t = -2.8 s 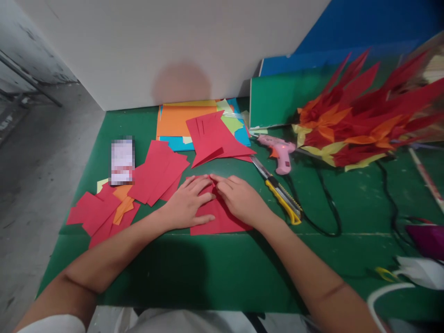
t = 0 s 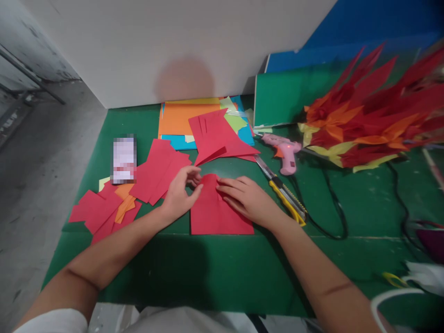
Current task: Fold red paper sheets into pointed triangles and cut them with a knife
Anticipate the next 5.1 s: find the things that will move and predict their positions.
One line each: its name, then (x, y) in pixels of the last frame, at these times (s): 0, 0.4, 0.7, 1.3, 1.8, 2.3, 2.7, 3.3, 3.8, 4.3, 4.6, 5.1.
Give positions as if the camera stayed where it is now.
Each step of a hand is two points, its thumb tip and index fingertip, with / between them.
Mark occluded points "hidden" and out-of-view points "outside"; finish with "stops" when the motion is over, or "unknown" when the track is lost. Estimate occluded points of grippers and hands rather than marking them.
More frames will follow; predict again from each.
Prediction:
left hand: (201, 184)/(202, 173) (212, 198)/(215, 200) (213, 199)/(217, 200) (213, 201)/(216, 199) (212, 201)/(214, 200) (214, 202)/(214, 202) (214, 213)/(218, 199) unknown
right hand: (225, 195)/(215, 191) (226, 195)/(217, 191) (225, 195)/(216, 192) (224, 196)/(218, 195) (225, 200)/(218, 199) (223, 200)/(216, 200) (227, 201)/(216, 199) (221, 194)/(209, 181) (222, 192)/(210, 178) (222, 196)/(200, 191) (217, 195)/(195, 197) (220, 191)/(200, 193)

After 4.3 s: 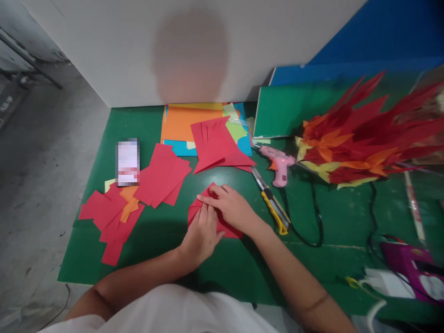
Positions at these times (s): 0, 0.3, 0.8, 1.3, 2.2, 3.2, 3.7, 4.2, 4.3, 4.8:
left hand: (222, 228)/(214, 205) (222, 229)/(215, 210) (223, 229)/(215, 208) (225, 229)/(217, 205) (209, 214)/(220, 198) (213, 212)/(219, 197) stops
right hand: (218, 201)/(198, 196) (213, 200)/(194, 201) (217, 197)/(198, 197) (224, 202)/(216, 182) (231, 193)/(226, 191) (228, 201)/(221, 198) stops

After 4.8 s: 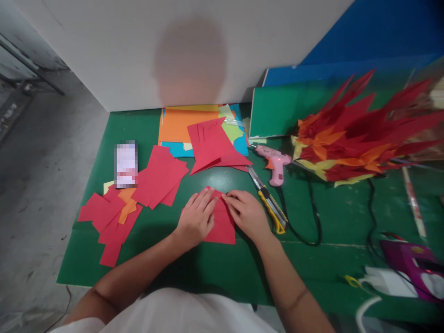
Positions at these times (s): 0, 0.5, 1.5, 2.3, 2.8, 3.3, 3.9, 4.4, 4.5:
right hand: (228, 200)/(219, 198) (228, 201)/(220, 198) (225, 198)/(211, 187) (224, 199)/(209, 187) (227, 199)/(212, 189) (245, 203)/(227, 198) (226, 199)/(226, 195) (220, 208)/(215, 201) (218, 208)/(214, 201)

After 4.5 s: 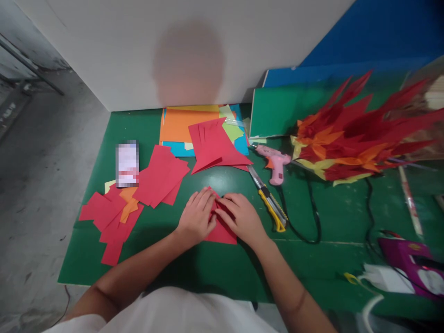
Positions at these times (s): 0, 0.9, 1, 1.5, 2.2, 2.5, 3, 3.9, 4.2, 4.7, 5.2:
left hand: (213, 213)/(216, 195) (192, 192)/(195, 183) (189, 190)/(190, 181) (192, 192)/(194, 192) (191, 196)/(195, 199) (192, 198)/(196, 201) (192, 199)/(196, 201) (191, 199)/(191, 203) (185, 203)/(191, 202) (185, 205)/(191, 203) (192, 198)/(190, 203)
right hand: (219, 207)/(215, 201) (218, 199)/(208, 191) (219, 199)/(207, 190) stops

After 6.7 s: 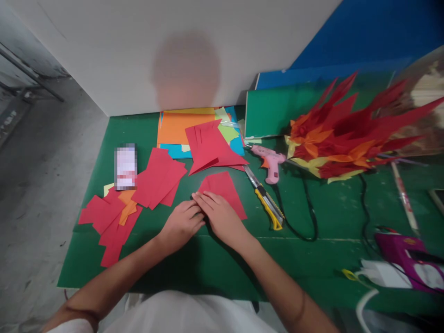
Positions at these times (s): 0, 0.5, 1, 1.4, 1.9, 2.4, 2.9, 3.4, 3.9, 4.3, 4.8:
red paper sheet with folded corners: (218, 199) (213, 197) (212, 199) (209, 199) (207, 199) (206, 199) (206, 198) (206, 201) stops
left hand: (203, 219)/(207, 217) (201, 226)/(209, 220) (205, 238)/(215, 225) (199, 223)/(204, 220) (206, 224)/(198, 218) (208, 223)/(201, 220) (208, 222)/(213, 211) (214, 225)/(219, 206) (215, 225)/(219, 206) (215, 225)/(217, 205) (215, 226)/(215, 206)
right hand: (208, 212)/(192, 196) (213, 213)/(192, 202) (213, 209)/(215, 180) (212, 213)/(209, 183) (209, 213)/(205, 185) (209, 216)/(206, 185) (227, 198)/(228, 173) (228, 192)/(233, 170) (225, 189)/(221, 184) (219, 198)/(211, 197) (217, 203)/(208, 199)

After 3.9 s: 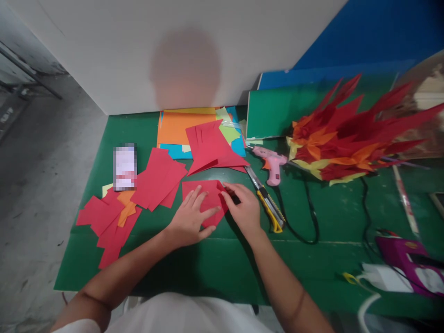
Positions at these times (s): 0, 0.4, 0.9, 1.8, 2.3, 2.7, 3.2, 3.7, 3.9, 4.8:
left hand: (215, 227)/(219, 208) (215, 227)/(217, 206) (215, 227)/(215, 207) (215, 226)/(210, 194) (215, 227)/(209, 192) (215, 227)/(210, 192) (216, 228)/(210, 197) stops
right hand: (225, 191)/(221, 186) (219, 200)/(211, 198) (217, 205)/(208, 200) (218, 209)/(205, 201) (218, 209)/(205, 201) (218, 210)/(206, 201) (217, 208)/(207, 199) (216, 198)/(203, 186) (215, 194)/(204, 183) (237, 209)/(229, 201)

